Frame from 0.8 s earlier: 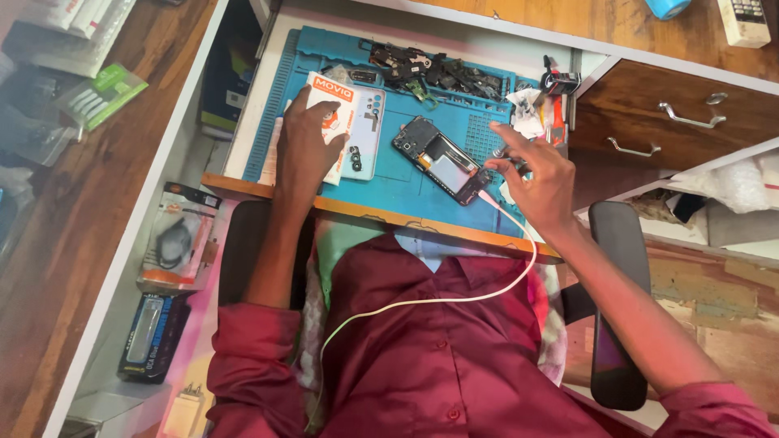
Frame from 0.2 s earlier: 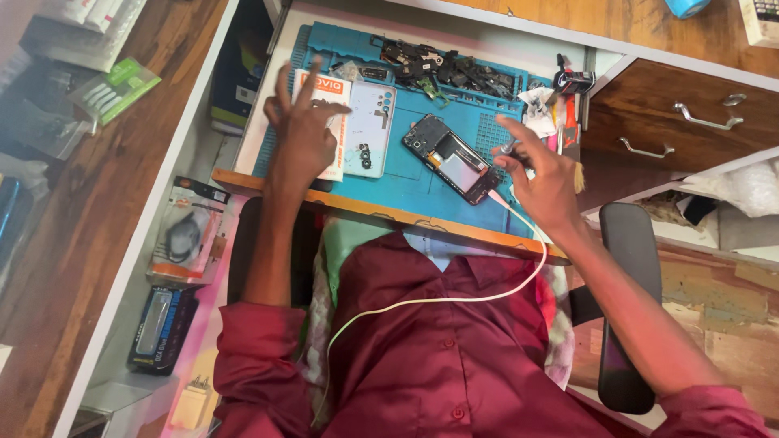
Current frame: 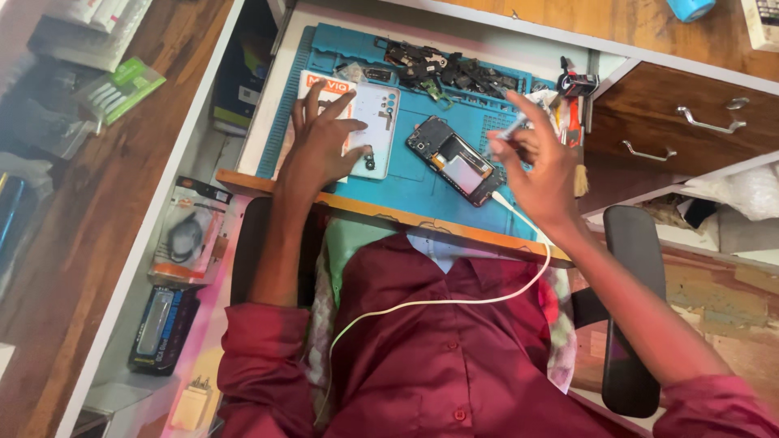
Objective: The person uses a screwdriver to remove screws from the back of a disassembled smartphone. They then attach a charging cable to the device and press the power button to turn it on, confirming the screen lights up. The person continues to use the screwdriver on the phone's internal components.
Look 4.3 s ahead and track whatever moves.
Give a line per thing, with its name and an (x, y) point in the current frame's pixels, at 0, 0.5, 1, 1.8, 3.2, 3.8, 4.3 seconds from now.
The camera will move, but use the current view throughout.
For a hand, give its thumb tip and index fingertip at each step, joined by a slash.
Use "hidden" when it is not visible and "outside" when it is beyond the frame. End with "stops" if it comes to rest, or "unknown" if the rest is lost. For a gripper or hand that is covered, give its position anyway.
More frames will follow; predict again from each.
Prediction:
small precision screwdriver: (508, 133) (394, 127) (389, 120) (381, 123) (383, 126) (416, 123) (388, 128)
left hand: (359, 156)/(362, 134) (356, 159)/(354, 144) (346, 149)/(353, 131) (347, 149)/(354, 135) (348, 128)/(351, 115) stops
right hand: (491, 142)/(510, 94) (390, 134)/(397, 87) (382, 126)/(397, 78) (377, 130)/(383, 82) (373, 138)/(381, 96) (416, 126)/(432, 87) (384, 139)/(392, 97)

